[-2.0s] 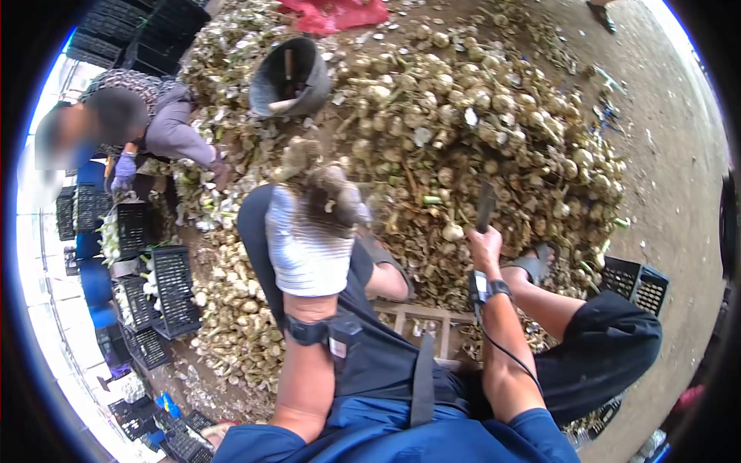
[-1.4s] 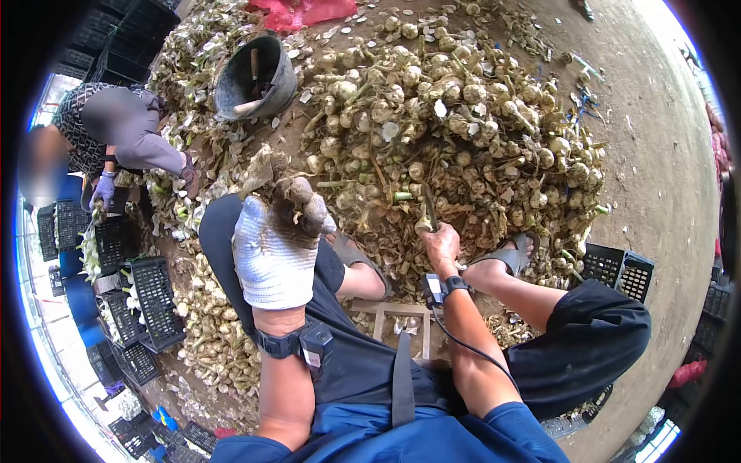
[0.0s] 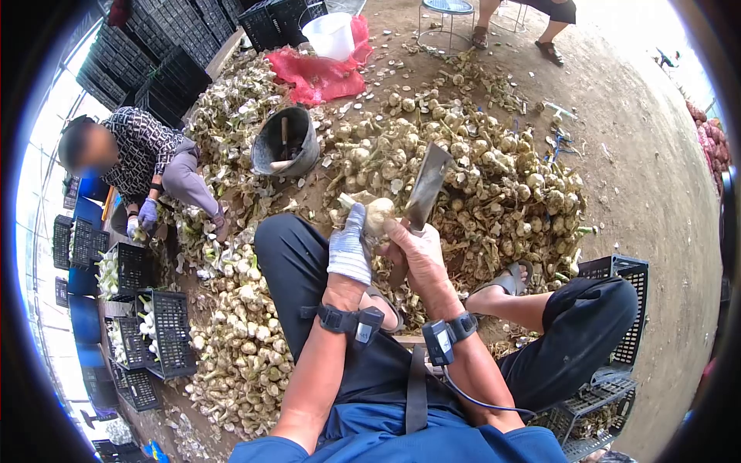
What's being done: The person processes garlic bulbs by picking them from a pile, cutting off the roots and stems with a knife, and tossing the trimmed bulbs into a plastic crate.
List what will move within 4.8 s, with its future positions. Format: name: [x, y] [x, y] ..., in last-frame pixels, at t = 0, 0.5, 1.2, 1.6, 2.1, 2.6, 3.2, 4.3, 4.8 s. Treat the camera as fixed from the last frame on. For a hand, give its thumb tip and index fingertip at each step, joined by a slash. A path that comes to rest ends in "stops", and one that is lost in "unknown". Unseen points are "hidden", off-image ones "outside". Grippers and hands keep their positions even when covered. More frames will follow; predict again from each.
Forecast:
metal cleaver knife: [426, 189] [434, 183] [390, 251] [467, 220] [391, 251] [399, 244] [446, 202] [459, 251] [431, 267]
garlic bulb with dry stem: [376, 215] [399, 222] [386, 221] [396, 234] [386, 222] [388, 221] [401, 226] [216, 224] hidden
left hand: [356, 205]/[374, 208] [421, 244]/[398, 206] [401, 242]/[398, 220] [421, 254]/[402, 220] [398, 233]/[389, 223] [402, 242]/[390, 230] [424, 248]/[402, 208] [225, 235]/[246, 181] [270, 207]/[310, 203]
right hand: [393, 221]/[396, 234] [408, 229]/[410, 228] [414, 246]/[422, 239] [451, 235]/[453, 240] [407, 255]/[417, 246] [409, 248]/[419, 243] [414, 230]/[408, 232] [449, 264]/[450, 268] [442, 285]/[445, 283]

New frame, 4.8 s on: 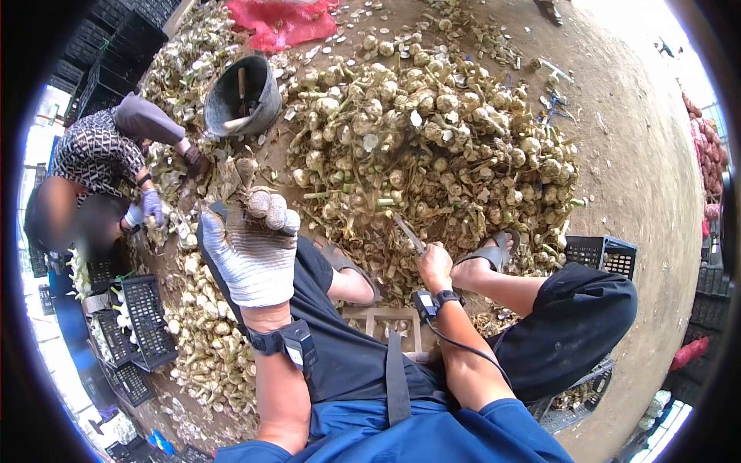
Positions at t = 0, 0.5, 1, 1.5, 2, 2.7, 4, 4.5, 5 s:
metal cleaver knife: [410, 235] [430, 192] [441, 174] [353, 245] [359, 244] [363, 247] [433, 187] [474, 172] [396, 217]
garlic bulb with ragged husk: hidden [299, 186] [361, 207] [335, 198] [335, 190] [345, 203] [326, 234] [343, 215] [336, 231]
left hand: [198, 212]/[251, 199] [324, 200]/[327, 184] [390, 233]/[381, 207] [362, 219]/[354, 218] [354, 212]/[349, 204] [368, 236]/[372, 211] [338, 254]/[356, 206] [378, 230]/[365, 211] [339, 223]/[350, 207]
right hand: [422, 256]/[426, 254] [412, 221]/[411, 221] [402, 218]/[404, 221] [388, 247]/[400, 238] [395, 245]/[404, 238] [387, 243]/[399, 238] [388, 233]/[382, 234] [422, 218]/[427, 223] [397, 244]/[398, 242]

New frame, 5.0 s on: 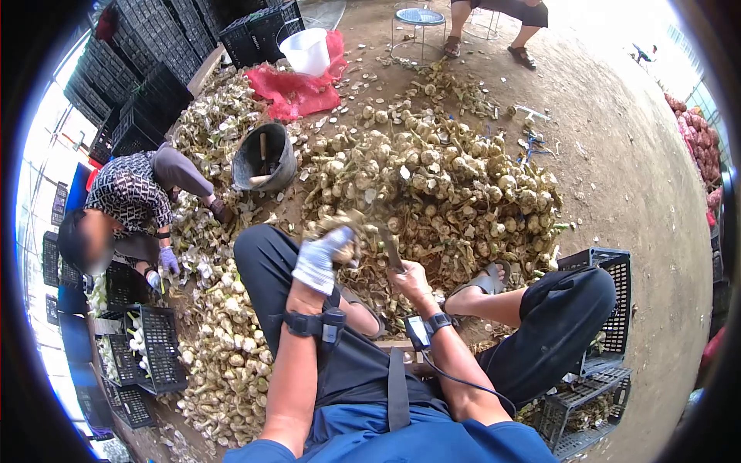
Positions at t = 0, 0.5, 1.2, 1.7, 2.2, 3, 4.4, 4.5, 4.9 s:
metal cleaver knife: [390, 249] [402, 224] [396, 208] [386, 189] [349, 240] [364, 242] [397, 208] [382, 220] [444, 240]
garlic bulb with green stem: hidden hidden [264, 206] [352, 218] [341, 217] [349, 222] [338, 230] [341, 230] [178, 244]
left hand: [339, 227]/[347, 221] [189, 259]/[228, 193] [255, 217]/[273, 199] [375, 234]/[364, 214] [363, 248]/[366, 228] [349, 227]/[358, 228] [363, 230]/[363, 228] [363, 231]/[366, 229] [170, 271]/[180, 206]
right hand: [392, 270]/[393, 270] [405, 241]/[414, 243] [388, 225]/[395, 225] [365, 222]/[370, 211] [373, 243]/[381, 232] [378, 236]/[385, 233] [386, 224]/[386, 224] [384, 238]/[383, 237] [439, 248]/[444, 253]

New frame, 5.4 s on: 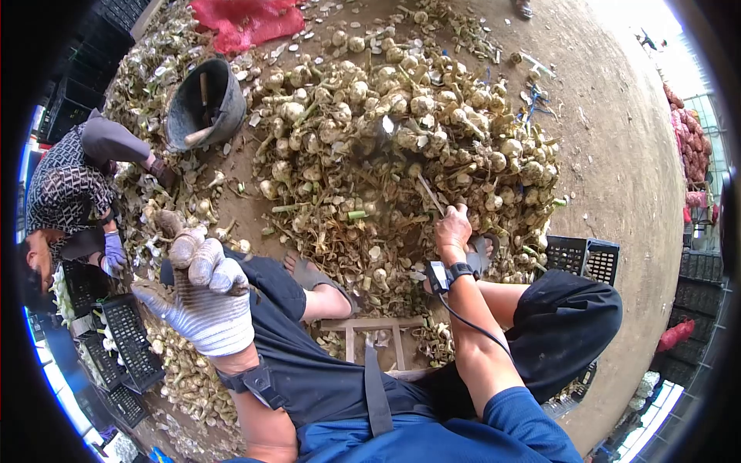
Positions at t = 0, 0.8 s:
left hand: [129, 292]/[166, 207] [150, 283]/[190, 210]
right hand: [438, 214]/[447, 214] [425, 225]/[431, 226]

